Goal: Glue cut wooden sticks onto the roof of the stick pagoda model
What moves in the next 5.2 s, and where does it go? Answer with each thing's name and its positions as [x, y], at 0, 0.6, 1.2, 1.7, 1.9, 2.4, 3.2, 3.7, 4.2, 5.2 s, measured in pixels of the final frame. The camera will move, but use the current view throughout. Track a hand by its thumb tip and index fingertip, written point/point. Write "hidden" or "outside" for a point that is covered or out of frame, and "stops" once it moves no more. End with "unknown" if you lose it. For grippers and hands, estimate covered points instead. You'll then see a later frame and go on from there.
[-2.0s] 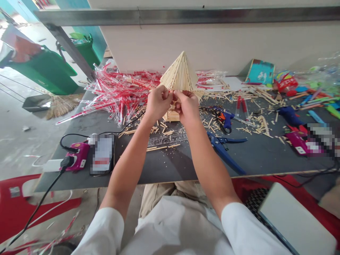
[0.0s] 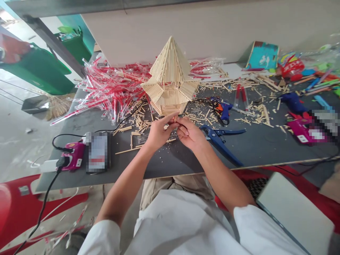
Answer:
short wooden stick: [175, 120] [176, 123] [176, 121] [177, 125] [176, 127] [174, 126] [174, 130] [171, 135] [172, 127] hidden
blue cutting pliers: [219, 140] [219, 140] [219, 140] [219, 140] [219, 140] [216, 141] [186, 142] [178, 145] [179, 143] [185, 133]
left hand: [177, 123]/[180, 112] [174, 125]/[179, 119] [180, 127]/[178, 117] [179, 132]/[179, 121] [178, 135]/[179, 122] [173, 135]/[178, 123] [175, 139]/[178, 128] [173, 146]/[174, 132] [173, 137]/[179, 124] [170, 126]/[176, 116]
right hand: [176, 117]/[189, 125] [176, 120]/[185, 127] [178, 120]/[189, 126] [212, 138]/[213, 130] [221, 151]/[230, 129] [225, 150]/[227, 133] [206, 155]/[198, 152] [196, 156]/[190, 156] [192, 156]/[189, 146] [191, 144]/[190, 141]

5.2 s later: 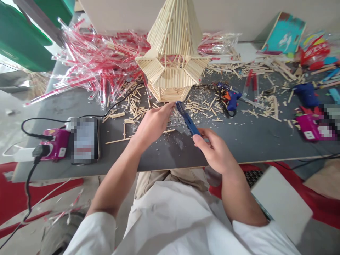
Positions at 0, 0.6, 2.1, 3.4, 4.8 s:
blue cutting pliers: [190, 123] [209, 126] [211, 128] stops
left hand: [170, 114]/[178, 103] [176, 124]/[184, 122] [164, 63]/[156, 67] [164, 56]/[155, 61] [163, 58]/[152, 63]
right hand: [194, 136]/[191, 133] [206, 135]/[213, 125] [168, 61]/[167, 57] [162, 55]/[170, 60] [159, 56]/[163, 55]

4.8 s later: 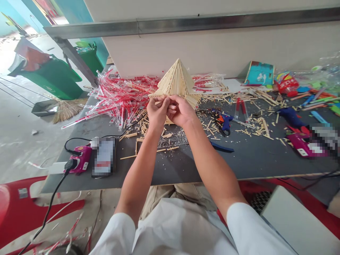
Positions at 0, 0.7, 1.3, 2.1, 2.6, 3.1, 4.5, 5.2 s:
short wooden stick: [168, 98] [173, 124] [174, 127] [175, 128] [175, 129] [176, 129] [180, 134] [174, 136]
blue cutting pliers: [218, 146] [218, 146] [218, 146] [218, 146] [218, 146] [218, 146] [218, 146] [195, 149]
left hand: [169, 97]/[162, 100] [175, 128]/[175, 121] [174, 131]/[175, 123] [175, 132]/[176, 125] [173, 132]/[176, 125] [176, 132]/[178, 125] [180, 138]/[182, 130] [174, 142]/[176, 133]
right hand: [167, 97]/[169, 96] [174, 122]/[173, 124] [173, 125]/[175, 127] [175, 125]/[177, 128] [174, 126]/[175, 128] [176, 127]/[179, 129] [198, 160]/[214, 135] [203, 157]/[198, 154]

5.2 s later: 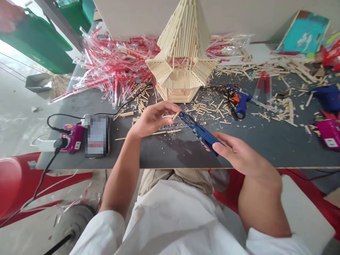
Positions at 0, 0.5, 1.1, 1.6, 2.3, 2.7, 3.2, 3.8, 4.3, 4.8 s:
blue cutting pliers: [202, 133] [199, 134] [195, 136] [189, 128] [188, 124] [188, 124] [195, 132] [192, 132] stops
left hand: [175, 123]/[179, 111] [173, 127]/[178, 113] [174, 132]/[179, 117] [171, 117]/[182, 110] [173, 112]/[177, 102] [176, 112]/[176, 118] [180, 117]/[177, 123] stops
right hand: [210, 143]/[203, 139] [207, 144]/[199, 137] [201, 148]/[197, 136] [193, 137]/[192, 133] [189, 133]/[190, 135] [188, 136]/[190, 132] [192, 146]/[197, 133] [193, 146]/[191, 139] [190, 147]/[194, 133] [190, 144]/[193, 133]

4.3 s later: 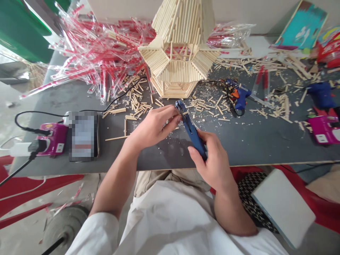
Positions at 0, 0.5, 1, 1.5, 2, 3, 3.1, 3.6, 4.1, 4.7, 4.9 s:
short wooden stick: [179, 115] [180, 113] [180, 111] [181, 112] stops
left hand: [180, 118]/[176, 125] [178, 116]/[174, 124] [179, 114]/[174, 123] [180, 114]/[179, 122] [181, 114]/[179, 121] [182, 118]/[182, 120] [183, 118]/[182, 119] [183, 118]/[183, 118] stops
right hand: [190, 148]/[194, 133] [190, 145]/[193, 132] [192, 143]/[191, 133] [191, 143]/[191, 132] [194, 144]/[194, 132] [197, 145]/[194, 132] [198, 145]/[194, 132] [198, 144]/[194, 132] [197, 144]/[193, 131] stops

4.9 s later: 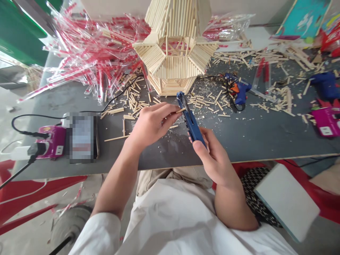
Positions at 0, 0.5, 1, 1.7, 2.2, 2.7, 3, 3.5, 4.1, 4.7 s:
short wooden stick: [181, 110] [178, 108] [177, 107] [177, 108] [176, 107] [176, 108] [176, 107] [176, 110] [182, 120] hidden
blue cutting pliers: [192, 125] [190, 123] [189, 122] [187, 121] [187, 121] [186, 122] [185, 121] [185, 120] [193, 129] [201, 134]
left hand: [179, 114]/[181, 113] [177, 113]/[180, 112] [176, 111]/[179, 111] [174, 111]/[177, 113] [175, 111]/[177, 114] [174, 111]/[175, 116] [173, 111]/[172, 119] [175, 113]/[173, 121] [182, 123]/[176, 131] [175, 121]/[173, 125]
right hand: [194, 142]/[191, 129] [192, 140]/[190, 128] [191, 139]/[189, 127] [194, 136]/[187, 125] [193, 135]/[186, 125] [193, 135]/[186, 125] [189, 133]/[185, 137] [190, 130]/[193, 145] [198, 134]/[203, 153] [205, 141]/[213, 149]

